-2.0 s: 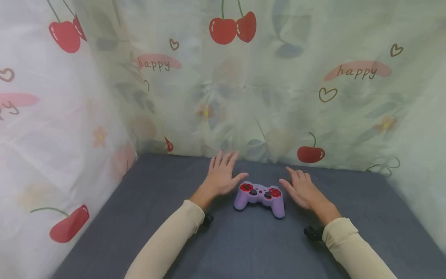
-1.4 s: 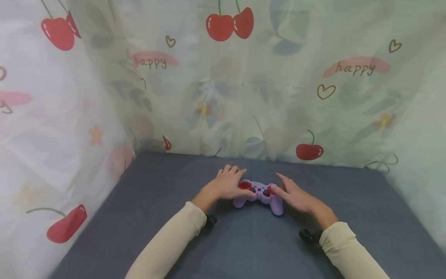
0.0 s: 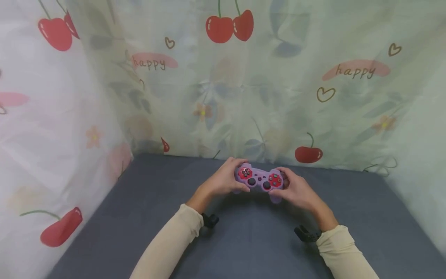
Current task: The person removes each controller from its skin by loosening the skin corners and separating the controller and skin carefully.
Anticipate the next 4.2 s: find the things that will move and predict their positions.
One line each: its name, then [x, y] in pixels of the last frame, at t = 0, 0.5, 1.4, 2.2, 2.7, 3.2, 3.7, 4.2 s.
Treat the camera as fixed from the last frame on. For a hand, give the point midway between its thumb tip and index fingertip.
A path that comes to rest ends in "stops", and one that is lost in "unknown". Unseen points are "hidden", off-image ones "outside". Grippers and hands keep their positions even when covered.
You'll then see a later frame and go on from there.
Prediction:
red game controller: [260, 178] [258, 168] [256, 166] [254, 171] [255, 175] [258, 180] [257, 187] [257, 188]
purple silicone controller skin: [259, 181] [257, 170] [256, 170] [254, 175] [254, 179] [258, 186] [256, 192] [257, 192]
left hand: [250, 173] [247, 158] [249, 158] [251, 162] [252, 163] [259, 171] [258, 179] [257, 182]
right hand: [271, 180] [269, 169] [269, 166] [263, 173] [263, 180] [269, 187] [264, 191] [265, 190]

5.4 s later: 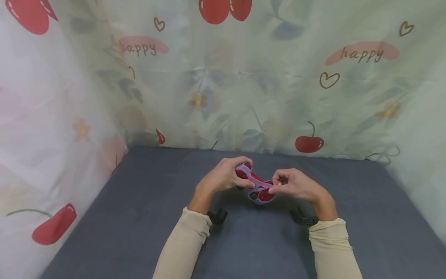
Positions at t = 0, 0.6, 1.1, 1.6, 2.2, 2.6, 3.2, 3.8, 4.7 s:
red game controller: [254, 181] [252, 180] [252, 180] [251, 179] [250, 178] [250, 179] [246, 167] [247, 158] [245, 157]
purple silicone controller skin: [255, 186] [252, 185] [253, 184] [252, 182] [251, 183] [251, 183] [247, 170] [249, 161] [247, 162]
left hand: [253, 175] [247, 172] [247, 171] [245, 170] [244, 171] [243, 171] [239, 159] [239, 151] [238, 148]
right hand: [271, 188] [269, 194] [268, 190] [265, 186] [270, 186] [270, 181] [264, 174] [268, 163] [269, 177]

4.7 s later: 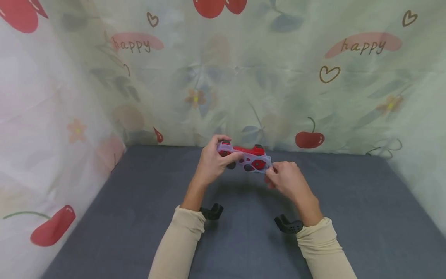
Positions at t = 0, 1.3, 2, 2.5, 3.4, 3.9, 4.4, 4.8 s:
red game controller: [243, 155] [257, 160] [266, 168] [266, 171] [264, 177] stops
purple silicone controller skin: [245, 160] [256, 166] [266, 174] [265, 175] [264, 181] [260, 178] stops
left hand: [236, 146] [249, 153] [256, 166] [256, 167] [253, 167] [245, 157] stops
right hand: [268, 175] [263, 157] [271, 162] [269, 164] [268, 176] stops

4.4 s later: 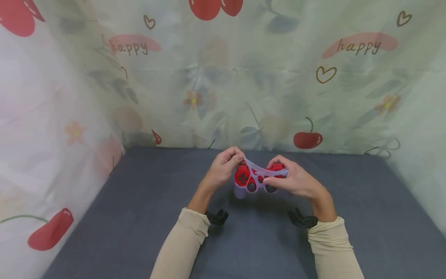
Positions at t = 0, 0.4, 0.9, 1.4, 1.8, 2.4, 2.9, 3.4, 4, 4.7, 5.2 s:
red game controller: [259, 174] [260, 175] [257, 175] [261, 172] [266, 169] [270, 165] [271, 162] [274, 161] [273, 158] [270, 158] [262, 160]
purple silicone controller skin: [259, 177] [260, 178] [256, 178] [260, 175] [265, 172] [269, 170] [270, 166] [273, 165] [273, 163] [268, 164] [262, 166]
left hand: [243, 158] [243, 159] [242, 158] [242, 159] [242, 157] [245, 161] [246, 161] [250, 163] [249, 161] [257, 158] [254, 158]
right hand: [265, 174] [266, 175] [265, 175] [267, 172] [272, 168] [276, 160] [276, 155] [281, 154] [281, 151] [277, 151] [274, 149]

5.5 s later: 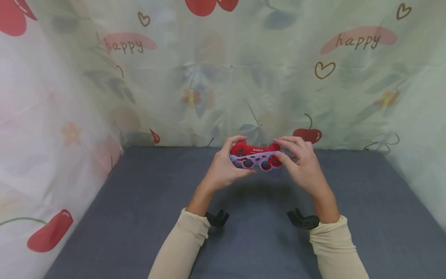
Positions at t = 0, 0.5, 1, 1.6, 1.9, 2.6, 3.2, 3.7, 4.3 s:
red game controller: [257, 155] [257, 157] [257, 159] [258, 162] [261, 166] [255, 154] [248, 148] stops
purple silicone controller skin: [256, 161] [256, 164] [256, 167] [257, 170] [259, 173] [255, 163] [250, 160] stops
left hand: [249, 154] [249, 155] [250, 157] [251, 160] [257, 167] [251, 157] [243, 150] stops
right hand: [272, 149] [264, 159] [266, 166] [264, 174] [267, 177] [264, 168] [261, 170] [259, 164] [266, 158]

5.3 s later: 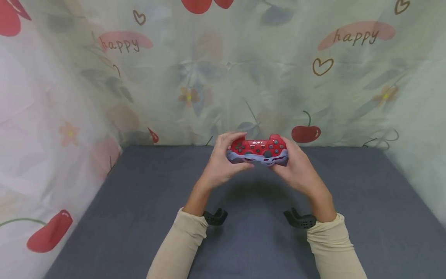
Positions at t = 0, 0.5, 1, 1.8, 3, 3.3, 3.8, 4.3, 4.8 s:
red game controller: [257, 148] [262, 145] [260, 148] [261, 148] [263, 143] [265, 140] [267, 140] [264, 145] [261, 144]
purple silicone controller skin: [257, 159] [262, 157] [260, 160] [262, 159] [263, 154] [264, 152] [267, 151] [265, 156] [261, 155]
left hand: [249, 150] [247, 157] [244, 160] [246, 158] [247, 154] [241, 150] [241, 152] [242, 163] [241, 152]
right hand: [270, 151] [274, 149] [270, 151] [271, 152] [271, 149] [275, 146] [277, 149] [277, 151] [279, 155]

